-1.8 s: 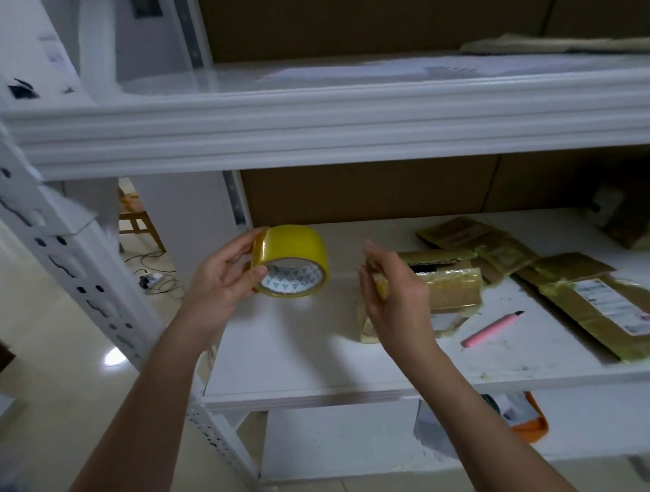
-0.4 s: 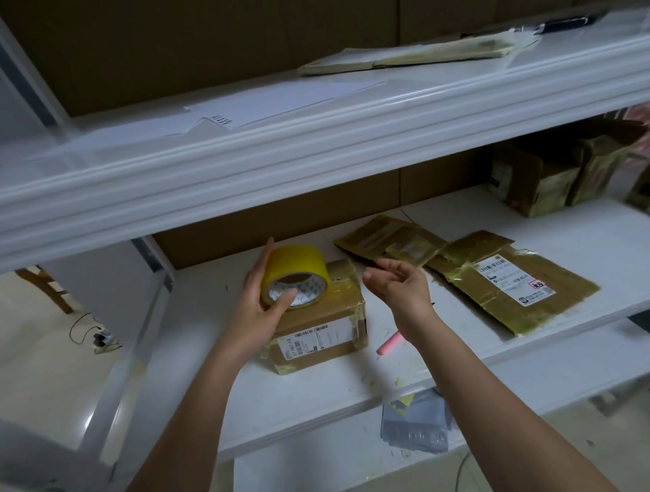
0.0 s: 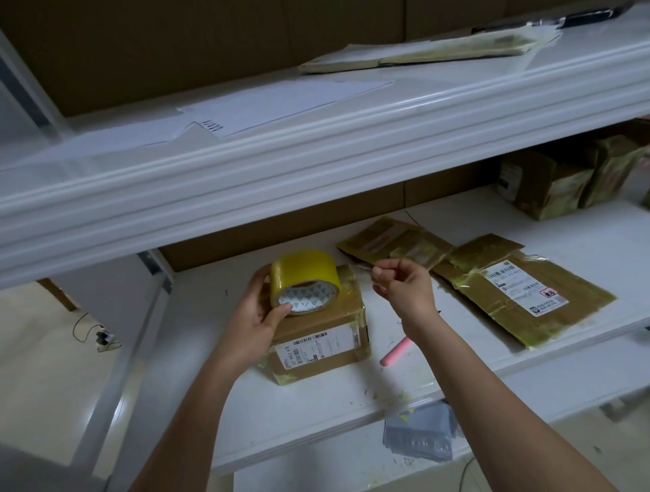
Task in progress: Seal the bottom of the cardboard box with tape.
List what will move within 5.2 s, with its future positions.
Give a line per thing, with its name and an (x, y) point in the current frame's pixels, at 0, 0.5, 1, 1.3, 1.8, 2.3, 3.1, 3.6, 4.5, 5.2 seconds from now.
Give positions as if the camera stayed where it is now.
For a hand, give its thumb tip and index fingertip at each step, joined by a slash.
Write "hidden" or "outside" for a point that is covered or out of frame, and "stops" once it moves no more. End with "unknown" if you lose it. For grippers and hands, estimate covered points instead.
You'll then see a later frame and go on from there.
yellow tape roll: (305, 282) (313, 276) (314, 275) (316, 273) (274, 290) (235, 305) (235, 365) (252, 378) (278, 405) (281, 399)
small cardboard box: (319, 330) (319, 330) (315, 329) (313, 330) (308, 328) (306, 327) (308, 325) (307, 308) (287, 314) (294, 312)
left hand: (289, 302)/(281, 267) (295, 289)/(285, 256) (296, 289)/(286, 256) (306, 291)/(292, 266) (258, 294)/(246, 255) (235, 291)/(243, 266) (244, 340)/(253, 323) (252, 347)/(256, 336) (280, 359)/(282, 356) (279, 357)/(280, 353)
right hand: (377, 272)/(374, 269) (378, 289)/(373, 285) (353, 298)/(358, 272) (324, 333)/(343, 265) (327, 328)/(333, 264) (318, 322)/(322, 267) (310, 338)/(307, 283) (266, 353)/(278, 302) (273, 341)/(271, 308) (348, 322)/(340, 296)

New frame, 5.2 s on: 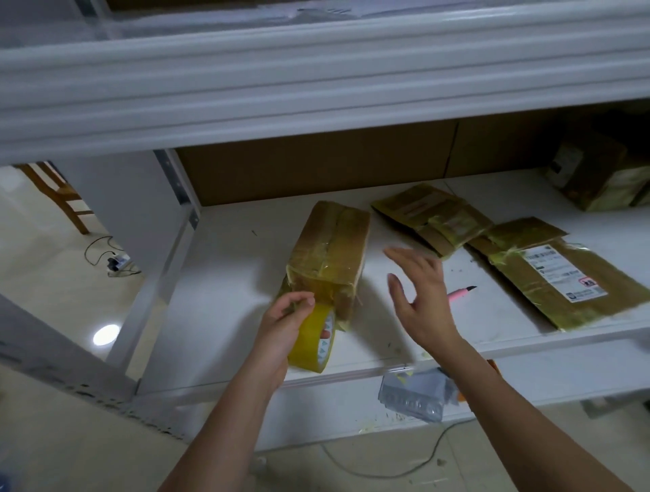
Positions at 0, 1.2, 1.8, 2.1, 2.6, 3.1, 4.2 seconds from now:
yellow tape roll: (313, 338) (315, 339) (297, 352) (297, 348) (312, 349) (291, 342) (248, 343)
pink utility knife: (455, 296) (361, 314) (372, 294) (442, 280) (438, 302) (422, 313) (422, 313)
left hand: (315, 299)/(316, 296) (304, 302)/(307, 301) (293, 305)/(294, 308) (296, 304)/(295, 307) (314, 323)/(315, 313) (300, 342)/(286, 301) (288, 296)/(286, 249)
right hand: (390, 276)/(386, 250) (338, 308)/(335, 309) (352, 293)/(355, 300) (422, 268)/(414, 264) (396, 320)/(389, 320) (319, 315)/(326, 330) (360, 323)/(376, 304)

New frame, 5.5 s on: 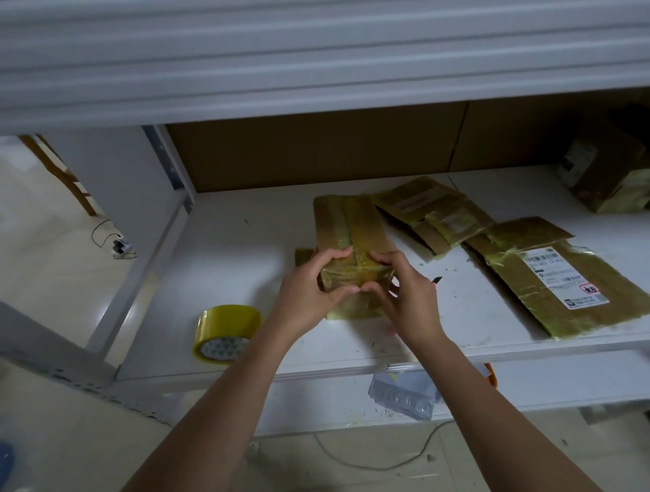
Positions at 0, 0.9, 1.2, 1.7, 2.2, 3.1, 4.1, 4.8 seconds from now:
yellow tape roll: (227, 334) (227, 334) (227, 334) (231, 335) (225, 336) (230, 339) (293, 266) (304, 263)
left hand: (360, 288)/(353, 250) (339, 263)/(353, 244) (337, 270)/(346, 227) (257, 316)/(252, 310) (238, 316)/(241, 314) (238, 331)/(241, 320) (335, 232)/(332, 239) (342, 243)/(340, 246)
right hand: (362, 282)/(374, 254) (390, 263)/(374, 252) (402, 284)/(382, 238) (327, 333)/(311, 324) (288, 323)/(282, 316) (305, 336)/(299, 338) (426, 246)/(440, 237) (415, 261)/(422, 254)

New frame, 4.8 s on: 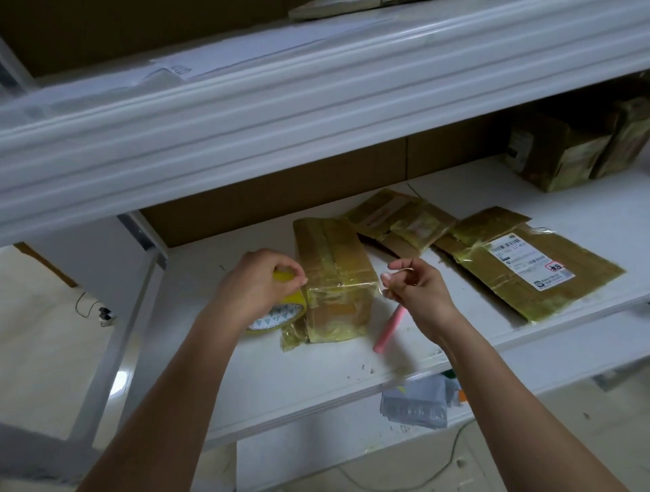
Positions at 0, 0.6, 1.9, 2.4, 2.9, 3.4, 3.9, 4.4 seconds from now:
yellow tape roll: (276, 303) (267, 333) (277, 321) (264, 376) (271, 368) (278, 367) stops
small cardboard box: (335, 279) (335, 279) (326, 275) (313, 283) (308, 280) (321, 282) stops
pink utility knife: (391, 326) (391, 326) (391, 326) (391, 326) (391, 326) (391, 326) (389, 345) (351, 324)
left hand: (308, 277)/(306, 279) (291, 292)/(286, 297) (279, 291)/(284, 288) (286, 325)/(286, 329) (290, 315)/(298, 325) (294, 315)/(301, 323) (288, 309)/(296, 319) (286, 312)/(292, 321)
right hand: (383, 278)/(388, 270) (361, 278)/(369, 273) (326, 292)/(329, 274) (305, 299)/(322, 289) (299, 307)/(322, 290) (342, 289)/(342, 272) (420, 354)/(412, 341) (328, 303)/(324, 300)

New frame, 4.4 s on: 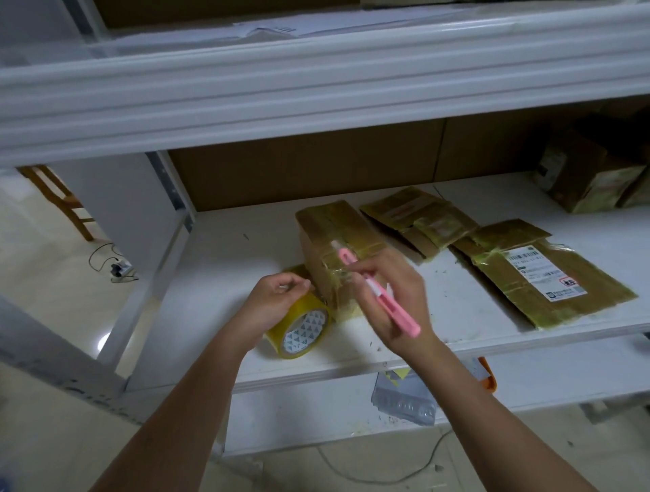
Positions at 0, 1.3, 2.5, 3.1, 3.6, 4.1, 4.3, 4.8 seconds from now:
yellow tape roll: (300, 327) (271, 334) (266, 348) (201, 343) (218, 342) (213, 335) stops
pink utility knife: (377, 290) (380, 309) (423, 323) stops
left hand: (310, 277)/(315, 286) (287, 291)/(285, 299) (286, 315)/(291, 319) (238, 312)/(210, 325) (238, 293)/(231, 301) (330, 254)/(331, 259) (330, 266)/(329, 271) (362, 268)/(356, 244)
right hand: (358, 268)/(352, 266) (358, 294)/(358, 303) (293, 325)/(298, 335) (268, 314)/(277, 330) (280, 328)/(288, 300) (385, 238)/(375, 230) (377, 247)/(370, 235) (360, 264)/(362, 237)

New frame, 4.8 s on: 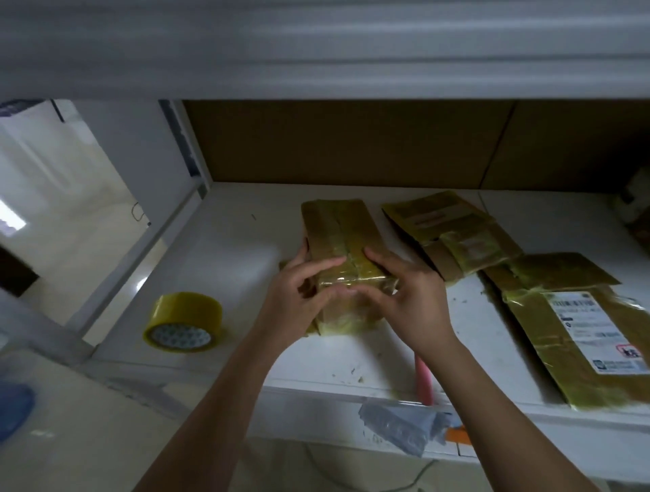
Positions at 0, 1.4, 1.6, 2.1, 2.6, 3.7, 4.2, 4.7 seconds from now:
left hand: (352, 289)/(351, 257) (332, 301)/(341, 263) (334, 299)/(339, 261) (333, 291)/(336, 261) (341, 288)/(342, 261) (332, 291)/(333, 258) (332, 292)/(333, 259) (337, 294)/(338, 257)
right hand: (352, 283)/(365, 249) (386, 293)/(379, 257) (378, 300)/(377, 258) (370, 295)/(374, 255) (392, 288)/(379, 263) (393, 317)/(398, 278) (400, 294)/(396, 271) (381, 286)/(388, 264)

